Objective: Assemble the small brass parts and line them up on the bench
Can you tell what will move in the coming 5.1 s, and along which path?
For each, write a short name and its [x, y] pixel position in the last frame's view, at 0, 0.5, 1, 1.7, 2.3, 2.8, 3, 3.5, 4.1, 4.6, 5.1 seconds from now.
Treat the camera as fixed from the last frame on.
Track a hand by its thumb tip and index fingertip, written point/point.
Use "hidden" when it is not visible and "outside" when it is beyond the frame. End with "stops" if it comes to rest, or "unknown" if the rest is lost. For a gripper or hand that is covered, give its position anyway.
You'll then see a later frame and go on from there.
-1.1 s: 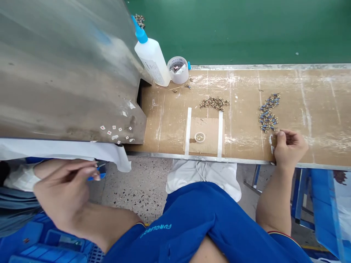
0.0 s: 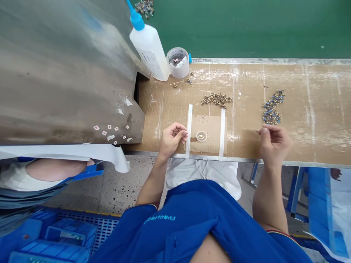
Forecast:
thin wooden glue pick: [258, 131] [208, 134] [205, 138] [204, 136] [200, 139] [197, 141] [197, 141] [208, 134] hidden hidden hidden
small blue-tipped part: [187, 134] [191, 138] [193, 139] [195, 143] [196, 144] [196, 144] [196, 144] [196, 144] [195, 143] [194, 142] [204, 148]
small brass cap: hidden hidden hidden hidden hidden hidden hidden hidden [225, 106] [227, 115] [209, 146]
left hand: [190, 130]/[185, 131] [191, 138]/[190, 137] [194, 139]/[193, 139] [196, 145]/[196, 143] [196, 145]/[196, 146] [196, 145]/[196, 147] [195, 145]/[196, 146] [196, 145]/[196, 146] [194, 144]/[194, 146] [194, 143]/[195, 144] [205, 149]/[204, 150]
right hand: [263, 128]/[263, 128] [208, 138]/[207, 134] [205, 143]/[203, 141] [204, 133]/[202, 137] [203, 138]/[202, 141] [199, 140]/[197, 143] [198, 141]/[197, 144] [210, 133]/[209, 136] [226, 108]/[225, 106] [226, 118]/[227, 117] [208, 147]/[209, 146]

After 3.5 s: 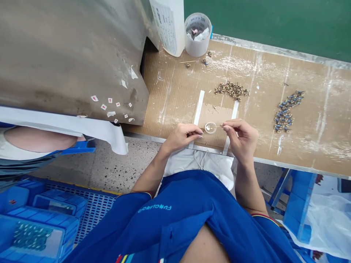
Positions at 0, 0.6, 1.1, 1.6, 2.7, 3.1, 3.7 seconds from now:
small blue-tipped part: [202, 134] [202, 133] [203, 132] [212, 140] [209, 144] stops
small brass cap: hidden [240, 98] [244, 108] [219, 139] [212, 143] stops
left hand: [203, 136]/[202, 137] [202, 134]/[201, 136] [203, 133]/[202, 134] [213, 141]/[211, 142] [210, 143]/[207, 148] stops
right hand: [223, 124]/[221, 128] [240, 101]/[240, 99] [242, 111]/[243, 110] [218, 140]/[217, 139] [211, 144]/[212, 147] stops

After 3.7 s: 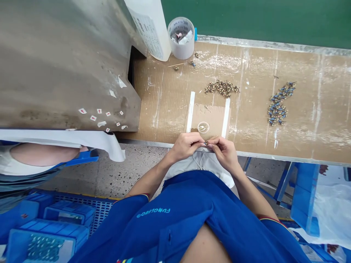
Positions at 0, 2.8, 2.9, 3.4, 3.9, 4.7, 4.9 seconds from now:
thin wooden glue pick: hidden [292, 114] [293, 113] [292, 117] [220, 128] [207, 126] [203, 127]
small blue-tipped part: hidden [80, 154] [109, 165] [183, 124] [196, 132] [195, 131] [193, 132]
left hand: [206, 143]/[203, 147] [87, 156]/[87, 152] [109, 163]/[111, 159] [185, 127]/[182, 120] [196, 134]/[195, 134] stops
right hand: [206, 143]/[207, 146] [297, 116]/[294, 114] [297, 116]/[295, 114] [302, 116]/[298, 116] [224, 128]/[226, 122] [207, 126]/[204, 129] [204, 127]/[202, 130]

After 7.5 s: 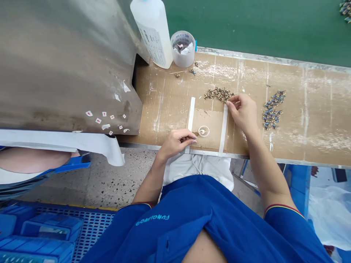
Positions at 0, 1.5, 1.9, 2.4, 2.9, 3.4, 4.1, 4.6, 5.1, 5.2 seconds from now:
thin wooden glue pick: hidden [210, 132] [203, 132] [206, 128] [200, 136] [198, 137] [209, 129] hidden hidden hidden
small brass cap: [228, 102] [229, 117] [229, 117] [229, 117] [229, 117] [229, 117] [229, 117] [229, 117] [230, 126] [221, 136]
right hand: [227, 103]/[228, 103] [212, 131]/[211, 129] [204, 131]/[202, 133] [209, 127]/[208, 132] [203, 134]/[201, 138] [201, 136]/[198, 140] [211, 129]/[209, 132] [233, 118]/[232, 114] [229, 127]/[231, 129] [220, 136]/[222, 137]

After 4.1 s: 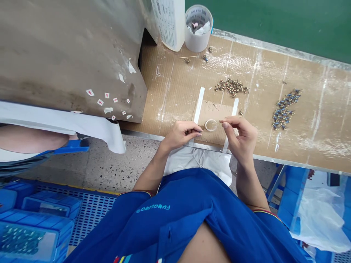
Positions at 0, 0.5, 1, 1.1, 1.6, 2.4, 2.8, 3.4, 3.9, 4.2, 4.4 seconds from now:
small blue-tipped part: [202, 132] [201, 132] [202, 135] [203, 135] [202, 136] [202, 137] [201, 139] [204, 139] stops
small brass cap: [241, 113] [241, 113] [241, 122] [231, 132] [206, 135] [205, 137] [203, 139] [207, 139] [205, 139] [208, 138] [208, 137]
left hand: [203, 134]/[202, 134] [202, 134]/[200, 134] [204, 135]/[202, 137] [204, 136]/[201, 138] [206, 137]/[200, 139] [201, 137]/[198, 141] [200, 138]/[196, 143] [206, 139]/[203, 140] [201, 137]/[198, 143] [206, 138]/[202, 142] [207, 139]/[203, 141]
right hand: [222, 123]/[218, 126] [244, 114]/[243, 110] [238, 123]/[239, 126] [228, 132]/[230, 133] [205, 137]/[205, 138] [203, 138]/[206, 143] [203, 139]/[205, 144] [206, 139]/[207, 140] [204, 139]/[207, 145] [206, 140]/[207, 143] [207, 139]/[208, 141]

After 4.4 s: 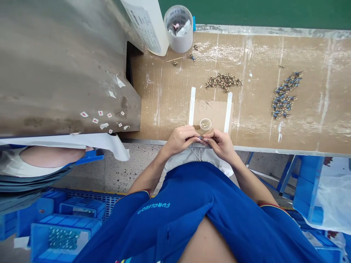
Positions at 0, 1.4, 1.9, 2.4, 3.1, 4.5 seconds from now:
thin wooden glue pick: hidden hidden [303, 102] [299, 104] [298, 105] [206, 125]
small blue-tipped part: hidden hidden hidden [79, 146] [188, 131] [193, 134]
right hand: [203, 138]/[204, 140] [305, 100]/[307, 98] [305, 104]/[305, 103] [303, 107]/[304, 104] [303, 109]/[304, 106] [208, 126]/[206, 127]

